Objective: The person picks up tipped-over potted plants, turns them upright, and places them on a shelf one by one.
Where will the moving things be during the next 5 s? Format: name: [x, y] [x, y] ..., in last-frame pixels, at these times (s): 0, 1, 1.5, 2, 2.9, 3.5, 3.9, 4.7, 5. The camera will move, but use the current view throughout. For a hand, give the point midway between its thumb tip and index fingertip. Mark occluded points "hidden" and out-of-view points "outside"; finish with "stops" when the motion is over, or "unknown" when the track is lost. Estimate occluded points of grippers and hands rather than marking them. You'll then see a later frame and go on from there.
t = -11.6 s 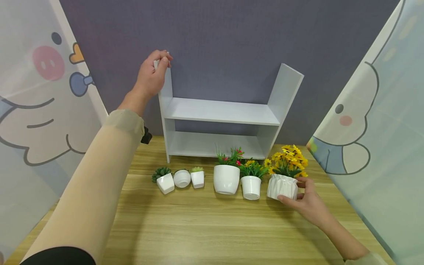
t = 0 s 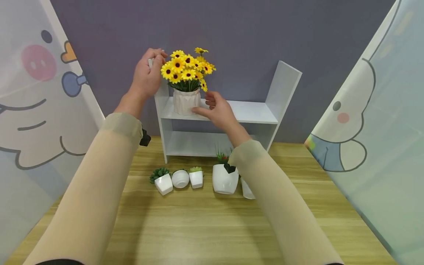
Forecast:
leafy yellow-flowered plant in small white pot: [247, 188] [247, 188] [247, 188] [247, 188] [252, 183] [260, 185] [263, 185] [269, 183] [272, 182]
right hand: [198, 99] [249, 146] [266, 175] [265, 191] [257, 188] [264, 191] [268, 192] [274, 188] [278, 188]

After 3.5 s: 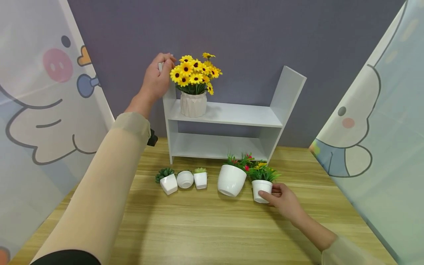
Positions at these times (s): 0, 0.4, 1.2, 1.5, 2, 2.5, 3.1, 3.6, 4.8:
leafy yellow-flowered plant in small white pot: [262, 183] [266, 183] [271, 181] [274, 181] [277, 180] [278, 180] [273, 179] [270, 178] [265, 153]
right hand: [267, 193] [271, 194] [278, 191] [282, 190] [285, 191] [286, 192] [277, 189] [270, 186] [264, 166]

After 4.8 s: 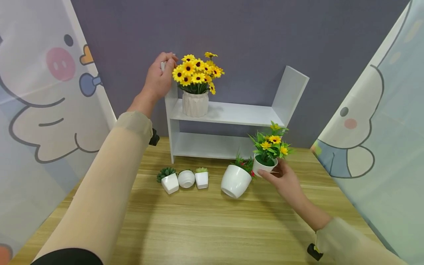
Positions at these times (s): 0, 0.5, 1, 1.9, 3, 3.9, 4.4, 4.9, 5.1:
leafy yellow-flowered plant in small white pot: [268, 153] [260, 137] [258, 112] [242, 98] [234, 94] stops
right hand: [266, 166] [257, 151] [257, 124] [242, 113] [236, 107] stops

